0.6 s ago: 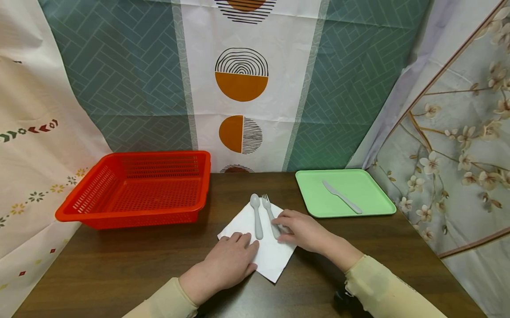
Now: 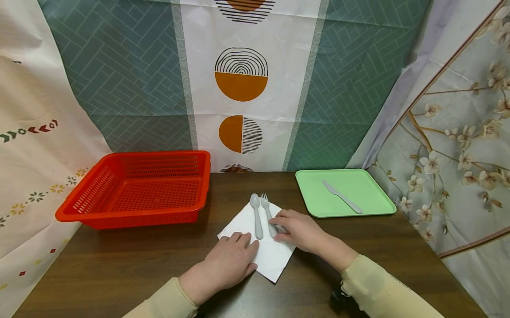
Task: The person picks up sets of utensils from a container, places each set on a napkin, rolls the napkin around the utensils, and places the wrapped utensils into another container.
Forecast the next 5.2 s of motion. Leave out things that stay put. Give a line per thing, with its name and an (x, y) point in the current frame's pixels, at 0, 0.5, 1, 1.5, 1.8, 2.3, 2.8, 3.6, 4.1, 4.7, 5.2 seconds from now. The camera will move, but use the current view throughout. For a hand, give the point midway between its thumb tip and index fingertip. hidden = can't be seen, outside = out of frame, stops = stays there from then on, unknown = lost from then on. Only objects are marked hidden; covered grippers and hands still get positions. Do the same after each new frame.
right hand: (270, 231) (268, 231) (268, 231) (269, 230) (271, 229) (274, 221) (281, 215) (301, 206) (312, 202) (323, 200) (329, 199)

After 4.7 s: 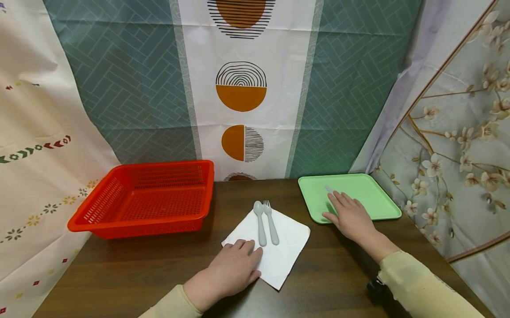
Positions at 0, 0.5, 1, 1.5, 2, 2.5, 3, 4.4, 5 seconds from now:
gray plastic knife: (329, 190) (329, 190) (329, 190) (329, 190) (340, 200) (341, 201) (340, 201) (336, 202) (334, 204)
right hand: (325, 205) (331, 204) (336, 204) (340, 205) (343, 206) (345, 208) (349, 210) (346, 208) (344, 210)

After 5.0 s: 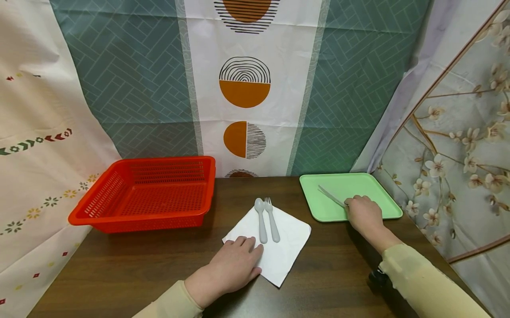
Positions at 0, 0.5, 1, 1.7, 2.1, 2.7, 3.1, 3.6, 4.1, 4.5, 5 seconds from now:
gray plastic knife: (341, 203) (337, 201) (331, 201) (318, 202) (310, 202) (300, 207) (295, 208) (289, 211) (284, 213) (281, 215) (280, 216)
right hand: (346, 209) (341, 205) (334, 205) (320, 205) (312, 207) (301, 210) (295, 211) (287, 212) (283, 217) (279, 220) (278, 220)

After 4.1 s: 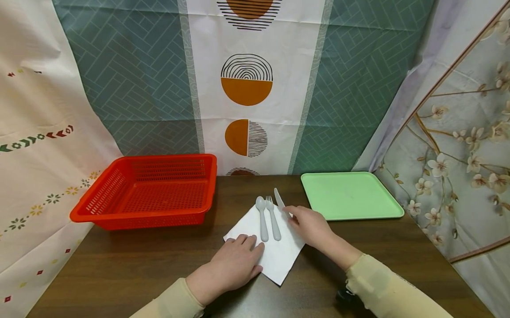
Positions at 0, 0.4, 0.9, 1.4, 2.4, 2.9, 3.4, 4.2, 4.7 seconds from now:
right hand: (284, 216) (280, 218) (279, 219) (279, 221) (279, 220) (284, 226) (286, 243) (288, 262) (290, 262)

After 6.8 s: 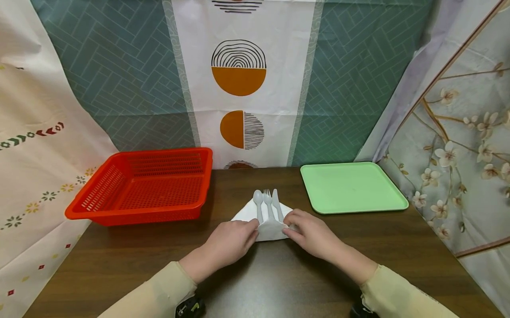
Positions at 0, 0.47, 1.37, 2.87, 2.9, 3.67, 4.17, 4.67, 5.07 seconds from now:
left hand: (252, 234) (252, 224) (249, 218) (257, 223) (258, 224) (267, 236) (271, 239) (275, 239) (276, 239)
right hand: (281, 232) (282, 223) (281, 220) (276, 226) (276, 226) (279, 226) (282, 227) (286, 226) (292, 230)

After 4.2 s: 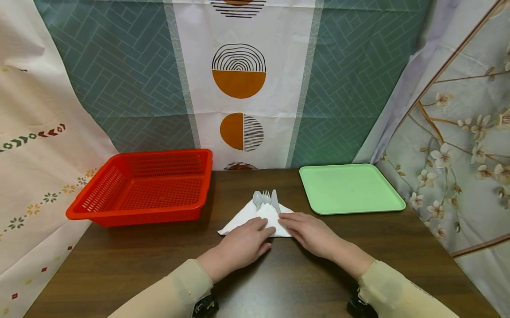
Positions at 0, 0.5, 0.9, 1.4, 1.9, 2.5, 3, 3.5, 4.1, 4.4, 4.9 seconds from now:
right hand: (281, 227) (285, 227) (291, 230) (300, 229) (300, 228) (298, 232) (297, 233) (292, 231) (286, 229) (285, 228) (276, 232)

